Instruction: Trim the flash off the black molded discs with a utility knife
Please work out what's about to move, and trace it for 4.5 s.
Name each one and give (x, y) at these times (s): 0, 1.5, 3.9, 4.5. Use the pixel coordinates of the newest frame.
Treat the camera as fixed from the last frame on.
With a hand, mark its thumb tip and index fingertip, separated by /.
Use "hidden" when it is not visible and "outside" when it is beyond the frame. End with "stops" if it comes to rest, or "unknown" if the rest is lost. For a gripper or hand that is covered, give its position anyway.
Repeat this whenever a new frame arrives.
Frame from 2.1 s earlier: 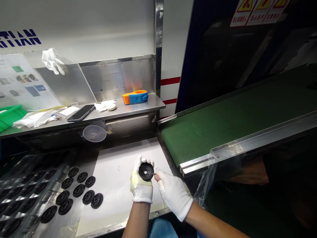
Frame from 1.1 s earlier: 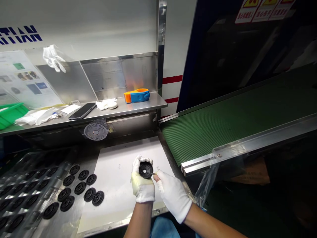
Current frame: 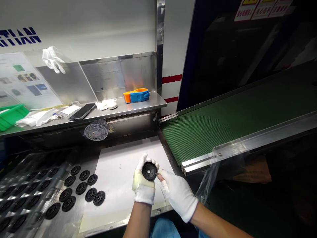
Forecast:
black molded disc: (150, 171) (148, 171) hidden (110, 191)
utility knife: (158, 174) (164, 183) (314, 64) (175, 150)
right hand: (160, 175)/(160, 182) (164, 180)/(168, 191) (310, 69)/(307, 71) (175, 156)/(175, 155)

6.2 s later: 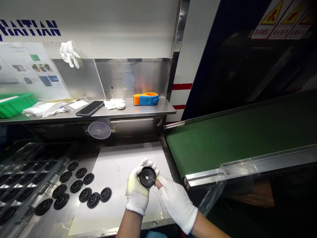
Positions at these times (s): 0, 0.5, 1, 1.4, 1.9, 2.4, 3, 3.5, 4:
utility knife: (158, 180) (153, 187) (156, 182) (154, 182) (153, 185) (155, 185) (156, 183) stops
left hand: (144, 166)/(146, 160) (143, 166)/(141, 162) (144, 164)/(144, 164) (142, 166)/(141, 164) (141, 166)/(139, 163) (144, 166)/(144, 163) (144, 166)/(142, 165) (145, 168)/(142, 165) (145, 169)/(147, 162)
right hand: (157, 180)/(155, 185) (155, 187)/(154, 194) (156, 184)/(156, 190) (156, 184)/(157, 192) (155, 187)/(155, 195) (157, 186)/(155, 192) (158, 186)/(158, 194) (159, 185)/(159, 194) (160, 186)/(158, 192)

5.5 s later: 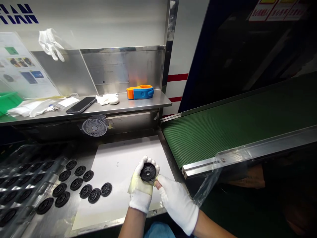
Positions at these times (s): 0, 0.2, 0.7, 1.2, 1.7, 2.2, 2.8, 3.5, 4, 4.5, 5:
black molded disc: (148, 172) (148, 173) (148, 171) (176, 169) (188, 167) (185, 173) (178, 181) (162, 187) (158, 188) (160, 185) (157, 191)
utility knife: (157, 180) (159, 173) (165, 178) (183, 173) (201, 168) (207, 172) (217, 173) (172, 182) (167, 186) (178, 183) (182, 181)
left hand: (144, 162)/(145, 159) (144, 160)/(144, 157) (149, 167)/(144, 157) (172, 161)/(165, 151) (190, 161)/(179, 151) (186, 165)/(175, 153) (181, 172)/(171, 163) (166, 182)/(156, 181) (162, 184)/(152, 184) (164, 189)/(155, 165) (158, 185)/(156, 181)
right hand: (159, 181)/(158, 189) (161, 175)/(163, 186) (164, 179)/(165, 192) unknown

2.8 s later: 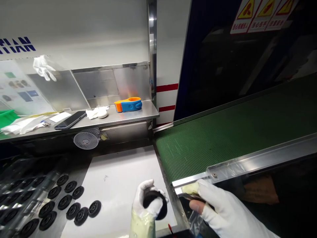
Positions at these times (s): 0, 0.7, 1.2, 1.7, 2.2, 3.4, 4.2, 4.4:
black molded disc: (155, 204) (133, 214) (128, 215) (136, 209) (127, 218) (130, 229) outside outside
utility knife: (191, 197) (142, 208) (134, 213) (153, 207) (152, 207) (126, 228) (167, 230) outside
left hand: (157, 194)/(152, 182) (137, 207)/(129, 206) (133, 210)/(124, 209) (138, 214)/(134, 185) (130, 211)/(128, 206) (132, 220)/(134, 217) (114, 219)/(131, 215) (118, 218)/(132, 204)
right hand: (190, 200)/(179, 192) (148, 211)/(140, 202) (139, 216)/(134, 214) (145, 207)/(144, 206) (150, 212)/(146, 200) (133, 226)/(130, 229) (163, 221)/(159, 226) (171, 235)/(163, 222)

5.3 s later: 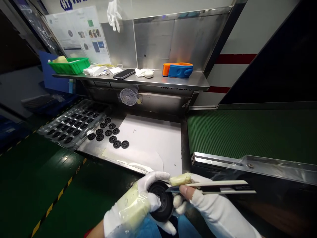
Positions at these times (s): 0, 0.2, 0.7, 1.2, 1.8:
black molded disc: (160, 200) (153, 198) (151, 202) (158, 216) (160, 217)
utility knife: (211, 188) (194, 185) (188, 182) (196, 192) (195, 192)
left hand: (163, 204)/(169, 177) (157, 201)/(164, 177) (157, 206)/(164, 187) (165, 222)/(173, 200) (167, 222)/(174, 201)
right hand: (181, 183)/(177, 193) (170, 192)/(176, 204) (162, 186)/(163, 205) (169, 200)/(173, 219) (168, 199)/(173, 218)

